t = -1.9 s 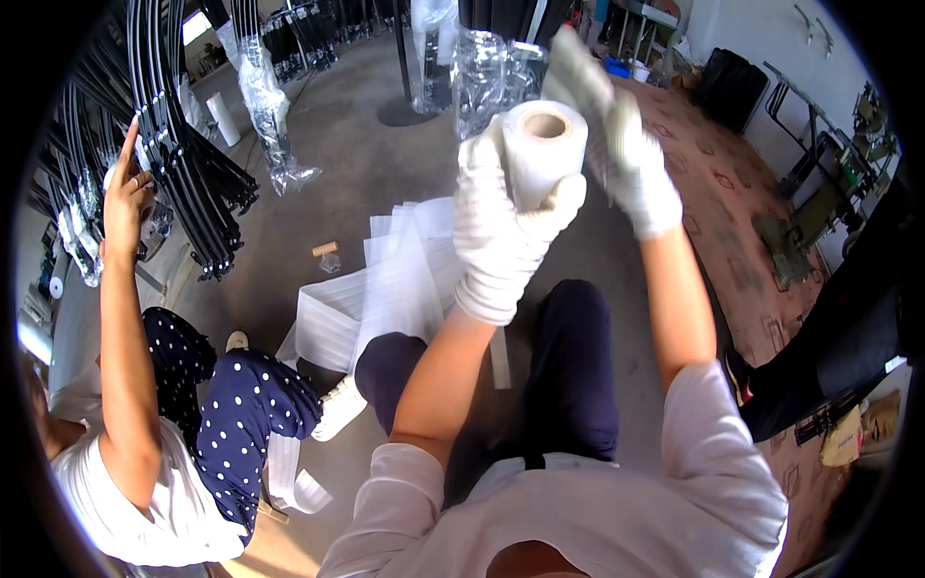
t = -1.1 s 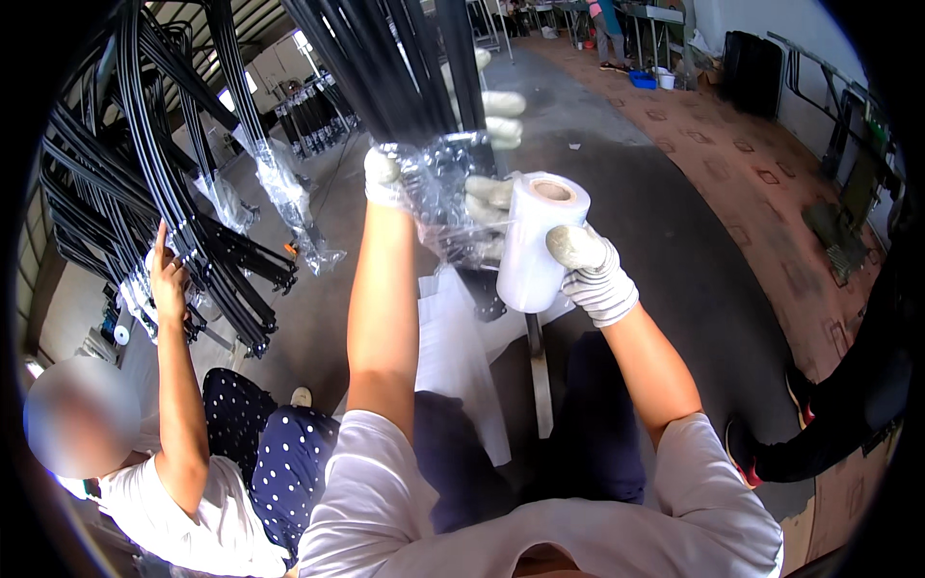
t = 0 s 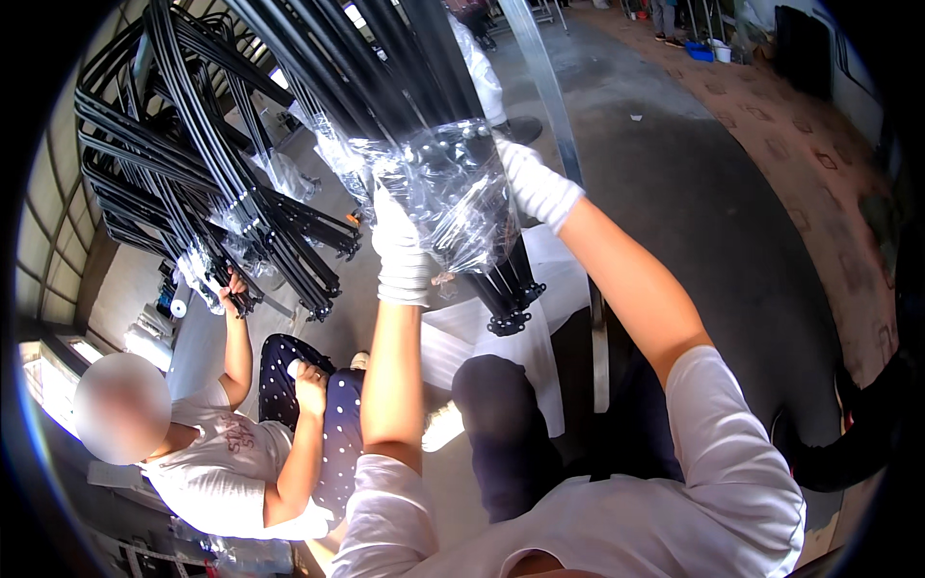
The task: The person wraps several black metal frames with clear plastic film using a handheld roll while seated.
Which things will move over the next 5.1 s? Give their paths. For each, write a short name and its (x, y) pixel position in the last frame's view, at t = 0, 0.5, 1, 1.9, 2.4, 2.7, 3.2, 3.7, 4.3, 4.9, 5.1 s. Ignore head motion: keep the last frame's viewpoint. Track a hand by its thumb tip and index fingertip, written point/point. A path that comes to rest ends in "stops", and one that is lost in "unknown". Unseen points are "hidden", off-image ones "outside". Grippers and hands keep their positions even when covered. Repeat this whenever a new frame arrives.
roll of clear plastic film: hidden (431, 192) (451, 195) (615, 65) (545, 82) (502, 96) (437, 124) (499, 152) (604, 168) (614, 80) (554, 96)
bundle of black metal frames: (437, 152) (461, 117) (455, 101) (540, 108) (501, 117) (501, 117) (516, 145) (531, 248) (531, 248) (539, 90) (474, 117)
left hand: (414, 193)/(397, 180) (406, 180)/(418, 161) (379, 193)/(425, 170) (508, 81)/(527, 57) (425, 91)/(445, 82) (425, 92)/(450, 99) (383, 111)/(445, 98) (536, 196)/(468, 129) (513, 93)/(518, 77) (506, 72)/(526, 64) (470, 94)/(395, 83)
right hand: (485, 111)/(468, 111) (432, 91)/outside (440, 238)/(475, 145) (598, 50)/(586, 4) (496, 30)/(468, 34) (453, 47)/outside (445, 58)/outside (498, 115)/(507, 15) (600, 159)/(581, 103) (584, 64)/(571, 39) (537, 80)/(513, 57)

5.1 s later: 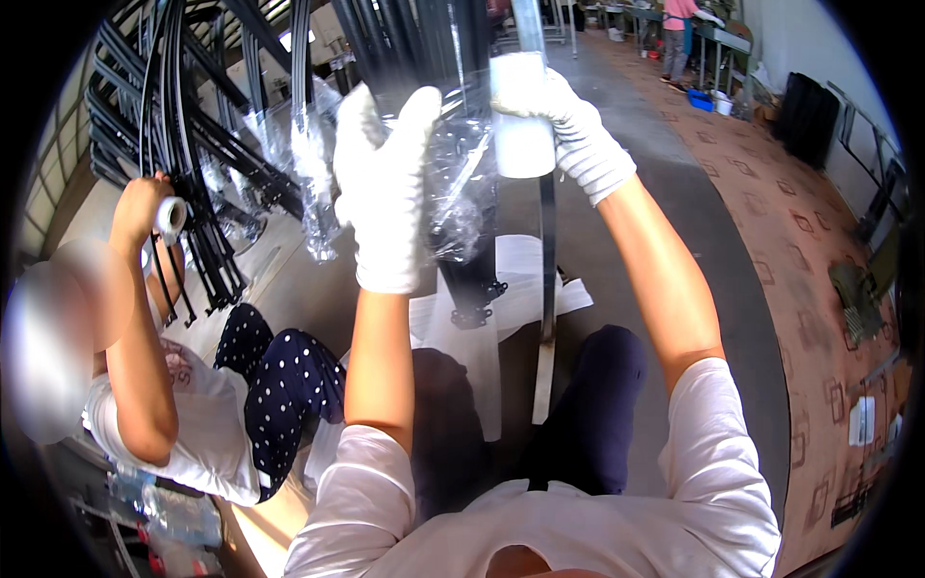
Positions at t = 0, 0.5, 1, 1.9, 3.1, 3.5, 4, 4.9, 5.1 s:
roll of clear plastic film: (522, 116) (480, 124) (505, 93) hidden (405, 207) (443, 242) (475, 272) (432, 216) (426, 208)
bundle of black metal frames: (445, 123) (384, 110) (437, 119) (434, 141) (492, 114) (462, 143) stops
left hand: (446, 103)/(389, 81) (454, 124)/(299, 85) (445, 109)/(424, 90) (391, 97)/(420, 102) (394, 232)/(430, 169) (454, 264)/(437, 201) (432, 274)/(443, 247) (494, 235)/(500, 222) (460, 232)/(419, 209)
right hand: (508, 100)/(496, 75) (480, 101)/(462, 82) (476, 88)/(472, 51) (415, 89)/(422, 71) (502, 89)/(515, 63) (443, 251)/(452, 187) (434, 294)/(477, 237) (510, 203)/(514, 178) (469, 209)/(469, 201)

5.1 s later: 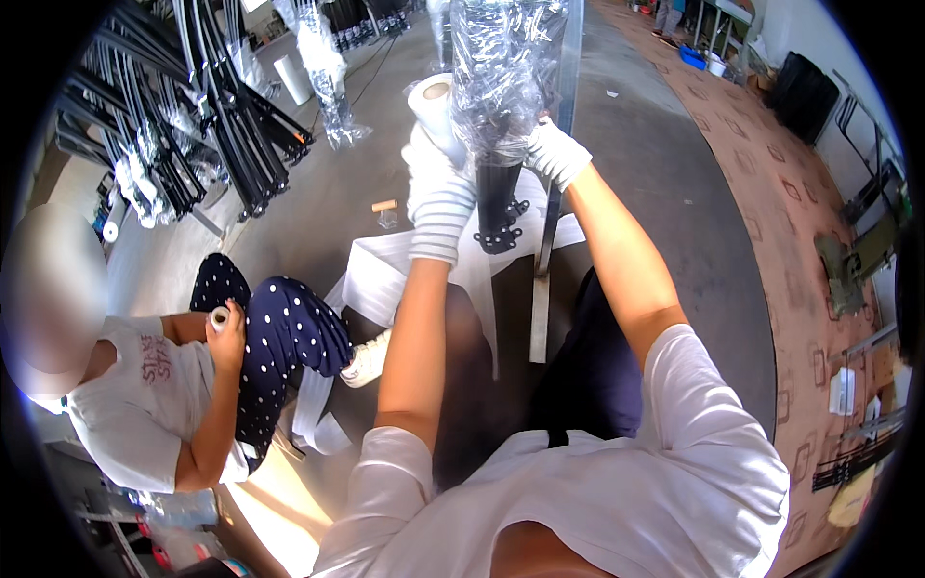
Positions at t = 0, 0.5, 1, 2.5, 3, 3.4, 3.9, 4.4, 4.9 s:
roll of clear plastic film: (438, 118) (462, 224) (570, 242) (491, 267) (538, 301) (627, 256) (408, 204) (463, 276) (493, 293)
bundle of black metal frames: (506, 51) (506, 51) (561, 15) (529, 32) (529, 32) (498, 105) (452, 107) (470, 137) (483, 137)
left hand: (479, 146)/(429, 121) (491, 244)/(438, 191) (518, 121)/(556, 124) (510, 307)/(465, 227) (511, 206)/(497, 162) (522, 179)/(538, 141) (456, 209)/(421, 161) (443, 259)/(426, 240) (477, 310)/(455, 260)
right hand: (490, 120)/(486, 115) (508, 236)/(512, 193) (569, 286)/(582, 210) (543, 274)/(535, 226) (512, 341)/(528, 276) (608, 276)/(615, 223) (448, 172)/(430, 176) (487, 169)/(465, 173) (513, 306)/(510, 265)

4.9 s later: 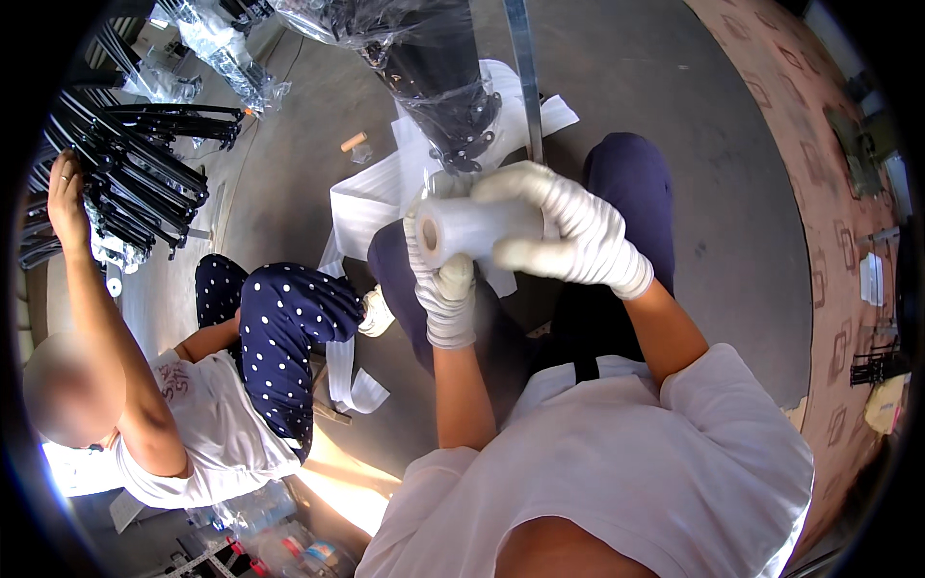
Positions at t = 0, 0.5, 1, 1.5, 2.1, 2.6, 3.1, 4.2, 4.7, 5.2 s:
roll of clear plastic film: (480, 230) (513, 253) (559, 26) (377, 103) (399, 103) (434, 121) (467, 224) (419, 164) (324, 133) (404, 83)
bundle of black metal frames: (405, 36) (405, 36) (473, 11) (414, 33) (425, 17) outside (420, 17) outside (350, 38) (306, 31)
left hand: (462, 260)/(426, 193) (377, 143)/(430, 98) (482, 126)/(460, 90) (413, 109)/(369, 87) (396, 101)/(396, 82) (420, 136)/(453, 98) (443, 222)/(469, 184) (479, 203)/(383, 147) (326, 122)/(298, 115) (415, 100)/(376, 70)
right hand: (508, 245)/(491, 190) (506, 293)/(508, 213) (542, 42)/outside (456, 59)/(433, 68) (517, 144)/(480, 140) (523, 145)/(503, 133) (501, 142)/(525, 135) (427, 10)/(421, 22) (379, 71)/(365, 79) (390, 51)/(401, 17)

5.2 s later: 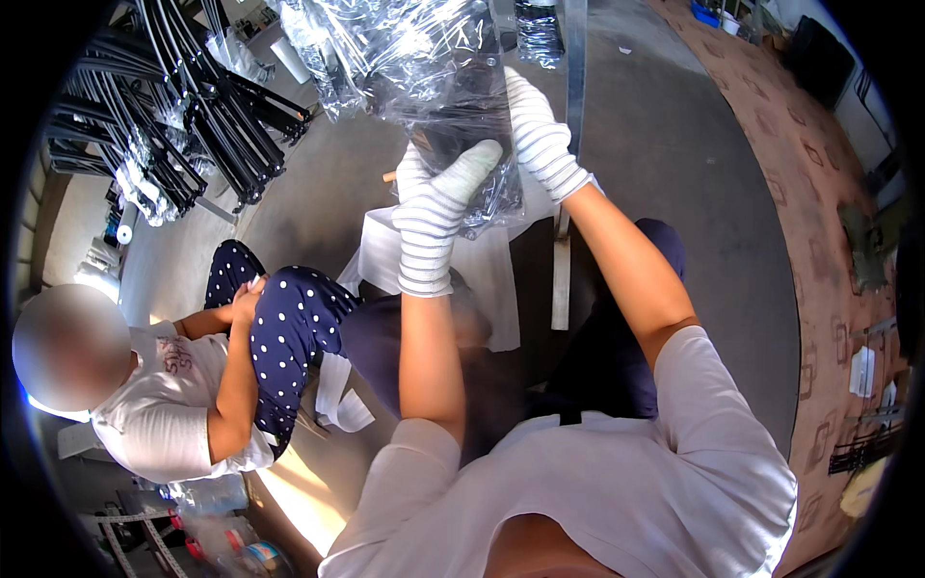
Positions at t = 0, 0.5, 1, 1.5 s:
roll of clear plastic film: (486, 135) (594, 119) (543, 140) (572, 167)
bundle of black metal frames: (426, 65) (454, 37) (474, 27) (484, 6)
left hand: (497, 152)/(467, 117) (513, 127)/(489, 102) (544, 160)/(464, 103) (535, 133)/(448, 104)
right hand: (474, 103)/(487, 76) (620, 109)/(559, 103) (522, 180)/(526, 106) (577, 188)/(559, 137)

